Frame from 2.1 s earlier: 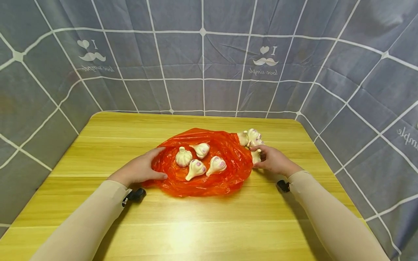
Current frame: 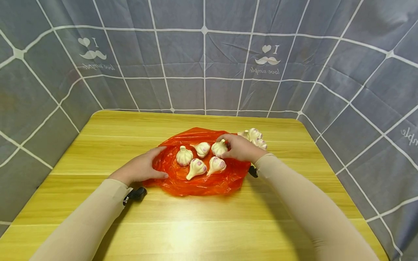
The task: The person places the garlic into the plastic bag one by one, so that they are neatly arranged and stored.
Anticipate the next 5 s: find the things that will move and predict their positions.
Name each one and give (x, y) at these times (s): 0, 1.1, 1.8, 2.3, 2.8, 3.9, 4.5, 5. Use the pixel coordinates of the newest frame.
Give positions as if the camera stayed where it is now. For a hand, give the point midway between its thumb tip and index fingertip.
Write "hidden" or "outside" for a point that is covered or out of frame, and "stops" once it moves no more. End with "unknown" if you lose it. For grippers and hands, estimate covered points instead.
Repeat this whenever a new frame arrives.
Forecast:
right hand: (216, 150) (216, 154) (221, 148) (242, 132) (255, 140) (253, 146) stops

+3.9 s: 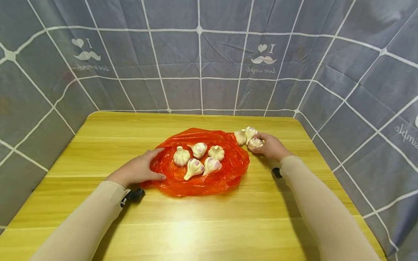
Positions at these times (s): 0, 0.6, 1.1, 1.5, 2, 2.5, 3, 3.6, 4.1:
purple-streaked garlic bulb: (255, 144) (255, 144) (255, 144) (255, 145) (255, 144) (258, 141) (241, 134) (215, 142) (194, 154)
right hand: (250, 145) (251, 144) (251, 144) (251, 144) (251, 144) (254, 141) (237, 134) (210, 141) (188, 155)

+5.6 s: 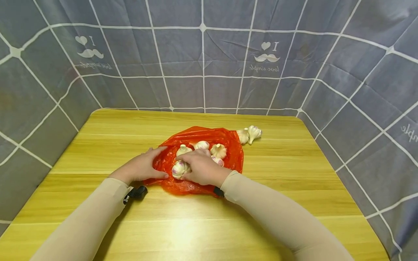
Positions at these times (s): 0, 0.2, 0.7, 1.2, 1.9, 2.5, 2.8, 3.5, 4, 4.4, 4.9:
right hand: (176, 169) (180, 164) (221, 129) (243, 126) (240, 132) (239, 135) (239, 136) stops

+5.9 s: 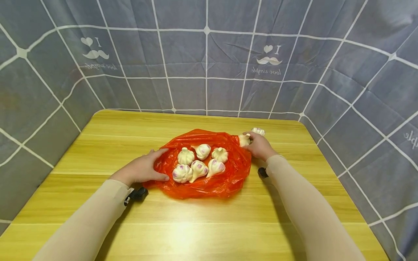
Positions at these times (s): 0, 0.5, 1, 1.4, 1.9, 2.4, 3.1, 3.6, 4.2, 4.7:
white garlic bulb: (244, 141) (246, 128) (226, 134) (215, 146) (212, 152) (210, 155) stops
right hand: (241, 140) (243, 128) (222, 135) (212, 147) (208, 155) (206, 157) (205, 157) (205, 157) (205, 155) (207, 151)

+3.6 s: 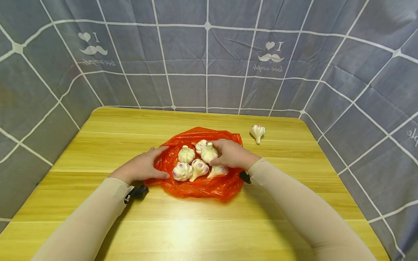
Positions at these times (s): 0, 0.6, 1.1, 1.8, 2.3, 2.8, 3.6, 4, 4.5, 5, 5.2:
white garlic bulb: (258, 132) (258, 132) (258, 132) (258, 132) (257, 131) (257, 134) (258, 132) (246, 132) (216, 153) (210, 155) (207, 155)
right hand: (206, 155) (205, 153) (207, 149) (243, 122) (253, 130) (253, 134) (254, 131) (243, 131) (213, 152) (205, 156) (204, 157)

